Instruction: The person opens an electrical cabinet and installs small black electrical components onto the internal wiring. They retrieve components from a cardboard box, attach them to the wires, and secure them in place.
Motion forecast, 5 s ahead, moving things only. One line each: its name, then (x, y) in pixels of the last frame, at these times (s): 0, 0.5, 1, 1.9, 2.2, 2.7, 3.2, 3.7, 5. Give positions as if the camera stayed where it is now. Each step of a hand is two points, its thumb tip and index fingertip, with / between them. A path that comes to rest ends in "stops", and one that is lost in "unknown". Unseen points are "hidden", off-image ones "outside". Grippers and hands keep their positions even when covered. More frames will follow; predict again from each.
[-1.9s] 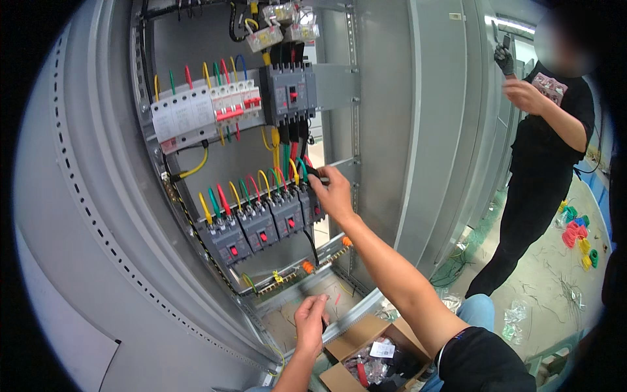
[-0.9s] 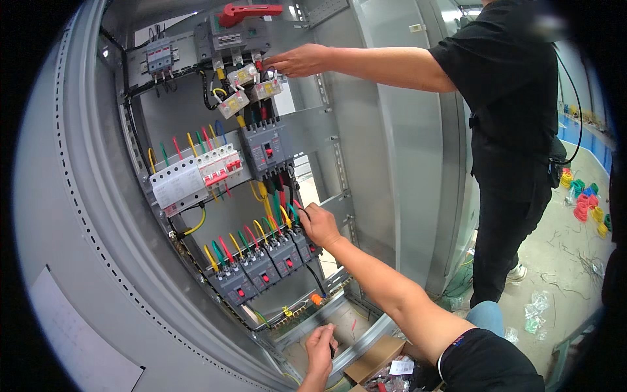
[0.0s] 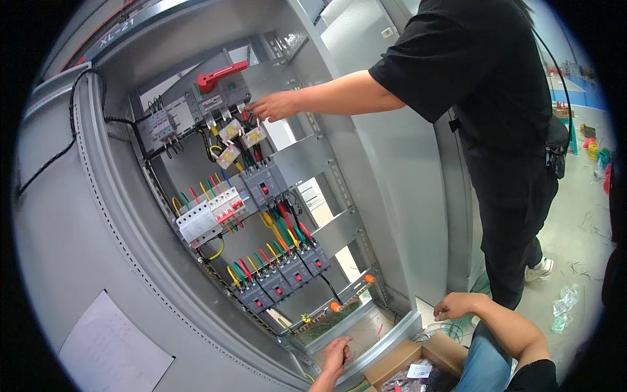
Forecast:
left hand: (347, 339)/(350, 340) (345, 339)/(347, 338) (278, 212)/(270, 195) (234, 127)/(240, 117) (229, 127)/(238, 120) (231, 126)/(234, 117) (231, 127)/(236, 115) (232, 127)/(236, 113) (244, 112)/(239, 113)
right hand: (435, 322)/(435, 316) (437, 320)/(435, 311) (432, 329)/(429, 319) (439, 312)/(435, 305) stops

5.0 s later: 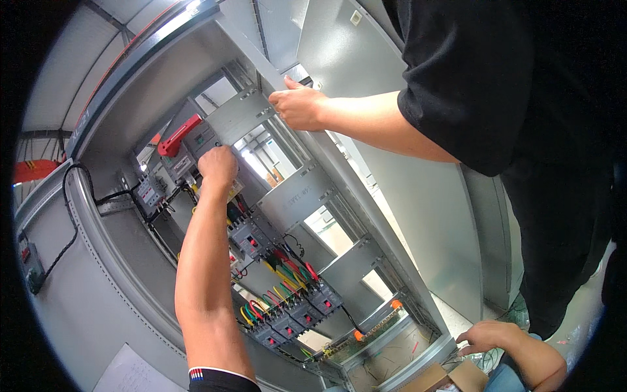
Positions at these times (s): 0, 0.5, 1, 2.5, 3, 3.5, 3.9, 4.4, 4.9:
black insulating plate: hidden hidden (356, 363) (328, 337) (346, 340) (391, 344) (392, 354) (381, 358) (357, 324)
left hand: (227, 157)/(225, 157) (393, 341)/(389, 338) (360, 335)/(365, 340) (314, 314)/(322, 322) (330, 315)/(340, 315) (378, 335)/(390, 334) (381, 355)/(388, 356) (372, 357)/(375, 358) (350, 342)/(362, 347)
right hand: (460, 356)/(460, 344) (460, 357)/(461, 342) (451, 352)/(458, 340) (294, 259)/(299, 238) (350, 332)/(352, 313) (395, 342)/(401, 344) (398, 351)/(401, 356) (392, 361)/(386, 344) (360, 332)/(363, 323)

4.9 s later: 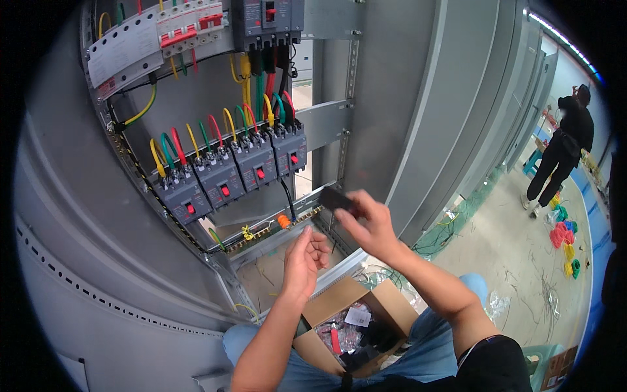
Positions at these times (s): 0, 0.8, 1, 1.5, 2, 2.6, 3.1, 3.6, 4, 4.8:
black insulating plate: (336, 201) (295, 127) (283, 122) hidden hidden hidden hidden hidden hidden hidden
left hand: (305, 230)/(320, 240) (290, 221)/(302, 227) (292, 221)/(303, 227) (298, 221)/(308, 226) (301, 220)/(309, 225) (301, 224)/(309, 230) (281, 225)/(292, 228) (305, 240)/(316, 244) (312, 247)/(321, 251) (305, 259)/(313, 265)
right hand: (339, 213)/(345, 202) (297, 139)/(304, 130) (283, 128)/(292, 120) (271, 83)/(301, 55) (271, 79)/(308, 51) (280, 82)/(309, 55) (355, 284)/(355, 280) (370, 336)/(369, 333) (355, 352)/(357, 345) (356, 353)/(355, 354)

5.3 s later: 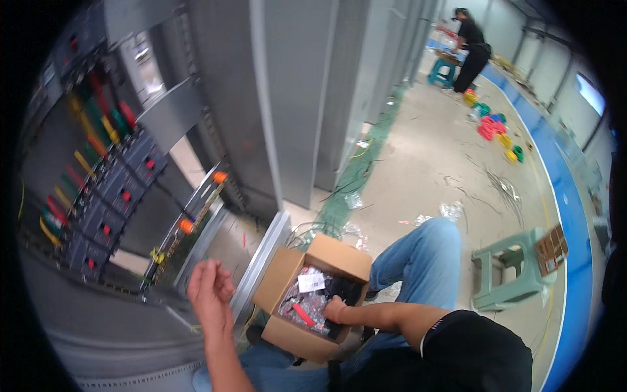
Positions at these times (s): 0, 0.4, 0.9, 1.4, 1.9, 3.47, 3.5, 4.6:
stack of black insulating plates: hidden hidden (318, 313) (297, 278) (280, 285) (279, 301) (280, 300) (255, 287)
left hand: (207, 263)/(215, 265) (221, 266)/(225, 268) (240, 258)/(245, 258) (278, 260)/(286, 258) (266, 267)/(280, 266) (268, 286)/(269, 276) (269, 286)/(269, 276) (268, 274)/(266, 273)
right hand: (331, 314)/(331, 314) (334, 316)/(333, 315) (328, 314)/(324, 311) (302, 283)/(301, 268) (280, 303)/(273, 282) (278, 280)/(276, 277) (278, 281)/(277, 277) (289, 253)/(287, 266)

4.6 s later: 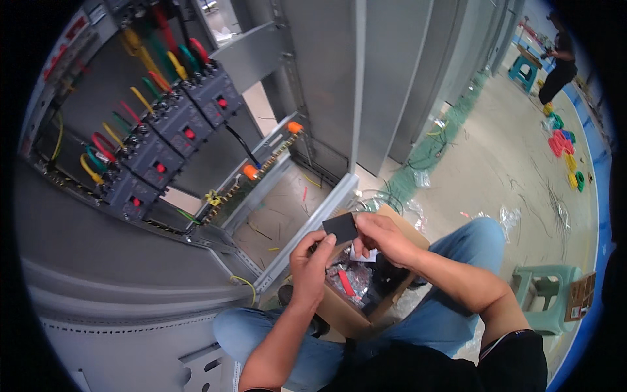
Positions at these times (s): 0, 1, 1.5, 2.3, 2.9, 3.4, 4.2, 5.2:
stack of black insulating plates: (313, 249) (276, 226) (275, 226) (271, 223) (259, 217) (277, 222) (264, 214) (266, 226)
black insulating plate: (340, 228) (181, 90) (146, 97) stops
black insulating plate: hidden hidden hidden hidden hidden hidden (288, 201) (180, 96)
left hand: (330, 239)/(328, 237) (251, 199)/(267, 196) (250, 199)/(268, 195) (249, 198)/(263, 199) (228, 197)/(245, 186) (255, 196)/(273, 185) (278, 197)/(279, 203) (243, 195)/(256, 195)
right hand: (359, 221)/(352, 233) (186, 93)/(190, 83) (157, 51)/(166, 14) (123, 63)/(143, 18) (219, 173)/(203, 136) (285, 239)/(276, 206) (291, 201)/(294, 192) (184, 112)/(192, 99)

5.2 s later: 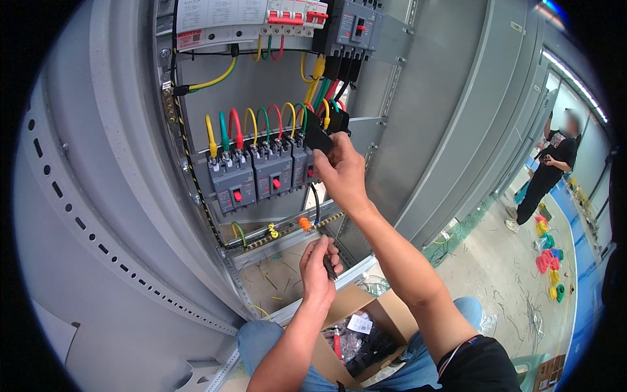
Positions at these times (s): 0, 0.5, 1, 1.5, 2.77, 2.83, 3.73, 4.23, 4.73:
stack of black insulating plates: (330, 269) (331, 268) (334, 269) (334, 270) (353, 283) (353, 284) (348, 289) (349, 286) (344, 279)
black insulating plate: (318, 139) (309, 130) hidden hidden hidden hidden hidden (304, 124) (304, 124)
black insulating plate: hidden hidden hidden hidden hidden hidden (365, 266) (368, 264) (364, 240)
left hand: (323, 238)/(330, 242) (327, 239)/(335, 243) (327, 240)/(333, 245) (329, 242)/(333, 248) (343, 256)/(359, 256) (344, 257)/(360, 257) (353, 266)/(351, 267) (356, 260)/(356, 262) (350, 250)/(351, 253)
right hand: (316, 153)/(326, 147) (303, 142)/(316, 132) (291, 93)/(320, 67) (290, 101)/(312, 76) (357, 299)/(356, 274) (360, 299)/(358, 274) (373, 256)/(370, 271) (376, 259)/(370, 264) (368, 246)/(363, 244)

